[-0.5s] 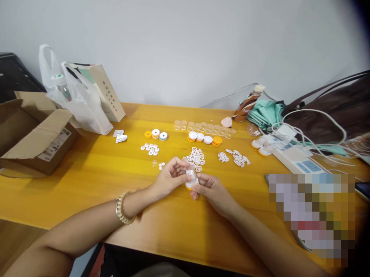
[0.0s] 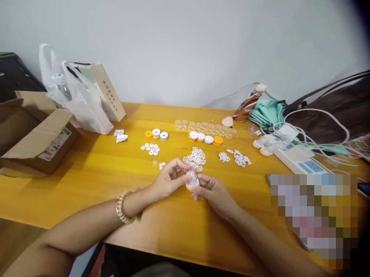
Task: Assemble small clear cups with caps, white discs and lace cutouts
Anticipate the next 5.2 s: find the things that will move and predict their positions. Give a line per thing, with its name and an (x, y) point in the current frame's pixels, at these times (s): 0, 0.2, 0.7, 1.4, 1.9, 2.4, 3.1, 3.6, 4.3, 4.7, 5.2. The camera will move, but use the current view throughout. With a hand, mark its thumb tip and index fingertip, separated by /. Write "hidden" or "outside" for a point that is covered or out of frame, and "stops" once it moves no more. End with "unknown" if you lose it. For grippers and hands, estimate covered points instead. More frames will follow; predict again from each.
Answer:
left hand: (191, 177)/(189, 170) (193, 180)/(186, 173) (193, 178)/(193, 168) (189, 175)/(194, 166) (190, 177)/(187, 170) (190, 175)/(187, 170) (190, 177)/(187, 171) (190, 180)/(185, 174) (193, 183)/(192, 168) (191, 177)/(197, 166) (193, 180)/(195, 162)

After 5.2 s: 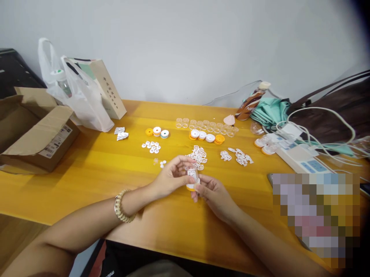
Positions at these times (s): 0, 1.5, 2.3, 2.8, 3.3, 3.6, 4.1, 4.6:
left hand: (194, 178)/(196, 161) (190, 177)/(202, 165) (189, 178)/(194, 163) (186, 172)/(193, 165) (187, 171)/(192, 157) (192, 176)/(193, 164) (191, 194)/(199, 183) (196, 185)/(194, 178)

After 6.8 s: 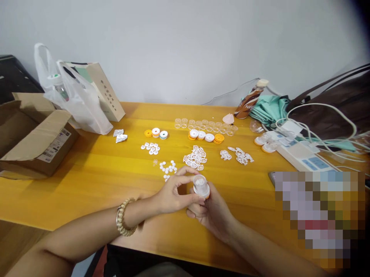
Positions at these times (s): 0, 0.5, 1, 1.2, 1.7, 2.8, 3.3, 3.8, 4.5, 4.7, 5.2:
clear cup with orange and white base: (201, 186) (197, 180) (248, 139) (252, 134) (255, 134) (250, 136) stops
orange round cap: (148, 132) (148, 132) (148, 132) (148, 132) (148, 132) (148, 131) (148, 132) (162, 136) (195, 180) (194, 180) (198, 170)
left hand: (205, 200)/(207, 189) (194, 187)/(200, 170) (195, 199)/(202, 178) (197, 208)/(206, 191) (197, 211)/(208, 196) (146, 132)/(147, 127) (152, 134)/(152, 128) (162, 138)/(164, 127) (194, 185)/(201, 169) (192, 186)/(197, 167) (144, 144)/(144, 145)
right hand: (198, 181)/(202, 199) (192, 185)/(198, 168) (240, 138)/(248, 134) (246, 133)/(251, 129) (245, 133)/(250, 124) (206, 171)/(218, 182) (206, 170)/(218, 180) (205, 169)/(218, 179) (196, 179)/(195, 171) (195, 177)/(193, 174) (197, 175)/(195, 164)

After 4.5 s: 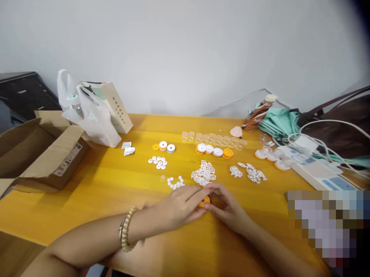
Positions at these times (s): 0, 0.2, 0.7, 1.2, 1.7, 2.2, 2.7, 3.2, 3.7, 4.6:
orange round cap: (205, 202) (204, 201) (207, 190) (213, 188) (201, 198) stops
left hand: (204, 208)/(212, 191) (203, 210)/(207, 189) (152, 159)/(151, 159) (205, 202)/(202, 199) (176, 189)/(181, 184) (161, 179)/(162, 179) (161, 180)/(162, 182) (199, 198)/(198, 201) (201, 201)/(203, 199) (202, 198)/(202, 199)
right hand: (206, 201)/(204, 192) (205, 198)/(202, 194) (207, 197)/(205, 183) (212, 193)/(211, 182) (202, 204)/(199, 194) (202, 206)/(200, 191) (205, 205)/(205, 195) (204, 203)/(202, 202) (204, 198)/(204, 201) (206, 204)/(204, 196)

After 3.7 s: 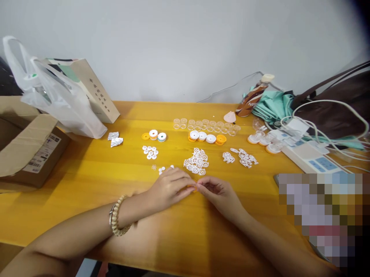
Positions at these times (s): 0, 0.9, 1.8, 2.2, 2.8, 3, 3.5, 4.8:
left hand: (193, 189)/(196, 186) (194, 186)/(194, 186) (187, 191)/(193, 185) (185, 191)/(194, 186) (176, 170)/(181, 168) (174, 165)/(177, 165) (174, 166)/(176, 167) (184, 186)/(191, 183)

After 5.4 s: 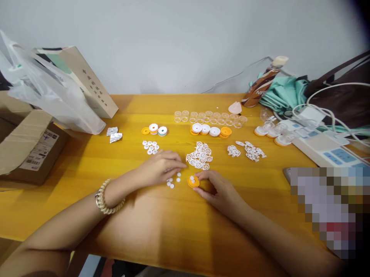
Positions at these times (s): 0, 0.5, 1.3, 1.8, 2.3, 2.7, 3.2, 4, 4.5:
orange round cap: (193, 182) (194, 183) (194, 184) (195, 183) (194, 183) (193, 183) (195, 178) stops
white round cap: (197, 128) (197, 128) (197, 128) (197, 128) (197, 128) (197, 128) (197, 128) (199, 129) (180, 166)
small white disc: (192, 178) (194, 179) (196, 180) (196, 180) (195, 180) (196, 180) (196, 175) stops
small white disc: hidden hidden hidden hidden (191, 184) (191, 184) (193, 181) (197, 179) (196, 181)
left hand: (181, 171)/(188, 170) (178, 170)/(180, 171) (189, 186)/(193, 185) (187, 185)/(194, 185) (186, 192)/(190, 190) (191, 191)/(194, 181) (195, 185)/(198, 171) (202, 131)/(201, 127) (179, 169)/(186, 158)
right hand: (198, 187)/(197, 180) (199, 189)/(195, 178) (198, 189)/(195, 178) (199, 188)/(195, 178) (200, 188)/(196, 178) (200, 187)/(196, 179) (200, 184)/(200, 172) (200, 182)/(198, 168) (198, 186)/(196, 171)

